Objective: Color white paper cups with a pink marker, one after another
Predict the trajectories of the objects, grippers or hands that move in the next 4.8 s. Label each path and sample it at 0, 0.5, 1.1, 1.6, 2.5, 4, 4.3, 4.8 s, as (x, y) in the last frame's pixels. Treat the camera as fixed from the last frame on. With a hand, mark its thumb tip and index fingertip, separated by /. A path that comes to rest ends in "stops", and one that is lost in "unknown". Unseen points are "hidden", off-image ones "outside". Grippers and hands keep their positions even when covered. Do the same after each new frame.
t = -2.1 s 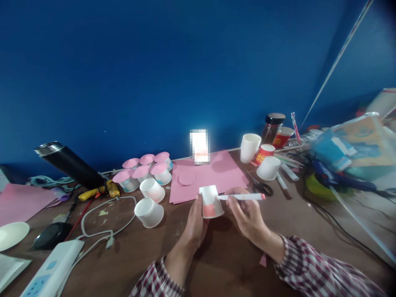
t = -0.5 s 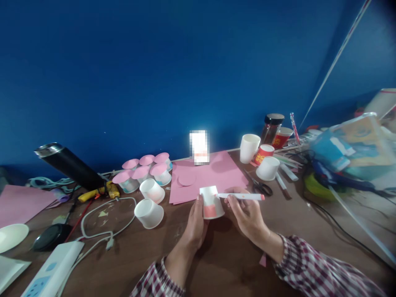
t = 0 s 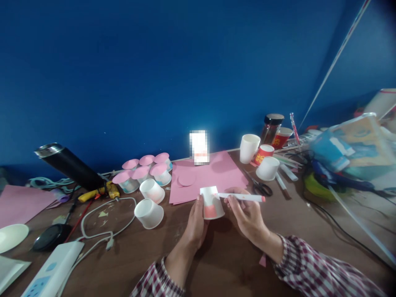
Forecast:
white paper cup with pink patch: (211, 203) (211, 203) (211, 203) (210, 202) (206, 199) (213, 195) stops
left hand: (201, 193)/(215, 193) (201, 193)/(215, 193) (201, 193)/(214, 193) (201, 192)/(214, 193) (195, 191)/(209, 192) (214, 199)/(213, 192) stops

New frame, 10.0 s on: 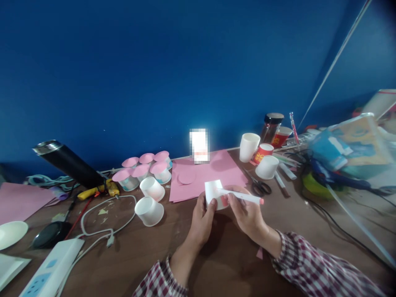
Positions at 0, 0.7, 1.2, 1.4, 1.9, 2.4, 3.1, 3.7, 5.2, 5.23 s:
white paper cup with pink patch: (215, 195) (215, 195) (214, 194) (212, 193) (202, 189) (207, 192) (206, 189) stops
left hand: (215, 197)/(214, 191) (216, 197)/(215, 192) (214, 196)/(214, 192) (210, 195)/(213, 190) (204, 196)/(207, 190) (214, 198)/(215, 189) (215, 197)/(216, 195) (219, 201)/(217, 196) (209, 196)/(213, 188) (209, 197)/(213, 188)
right hand: (229, 193)/(224, 191) (227, 195)/(222, 194) (229, 193)/(224, 193) (234, 190)/(229, 190) (225, 196)/(222, 189) (222, 202)/(221, 189) (218, 202)/(221, 188) (223, 198)/(226, 186) stops

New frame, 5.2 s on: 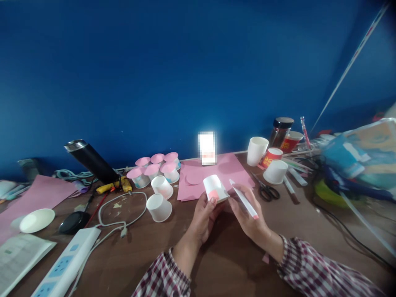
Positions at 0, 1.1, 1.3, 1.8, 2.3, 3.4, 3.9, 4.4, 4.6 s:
pink marker with white barrel: (244, 200) (238, 202) (238, 202) (237, 203) (237, 203) (246, 198) (242, 202) (240, 205) (240, 205)
left hand: (216, 196)/(220, 188) (201, 189)/(219, 188) (203, 189)/(218, 188) (199, 188)/(218, 187) (202, 187)/(218, 187) (207, 189)/(214, 193) (209, 190)/(214, 194) stops
right hand: (231, 199)/(233, 188) (228, 202)/(228, 192) (229, 201)/(228, 193) (227, 202)/(227, 193) (227, 202)/(226, 194) (235, 200)/(232, 200) (233, 203)/(228, 205) stops

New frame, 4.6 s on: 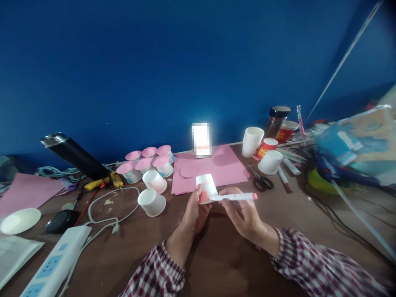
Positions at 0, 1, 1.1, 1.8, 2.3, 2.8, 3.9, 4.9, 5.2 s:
pink marker with white barrel: (233, 197) (233, 196) (234, 195) (234, 194) (236, 193) (235, 194) (238, 189) stops
right hand: (224, 199)/(219, 197) (225, 197)/(221, 198) (226, 196)/(222, 199) (226, 196)/(223, 200) (227, 195)/(225, 197) (227, 195)/(225, 199) (229, 191)/(226, 195) stops

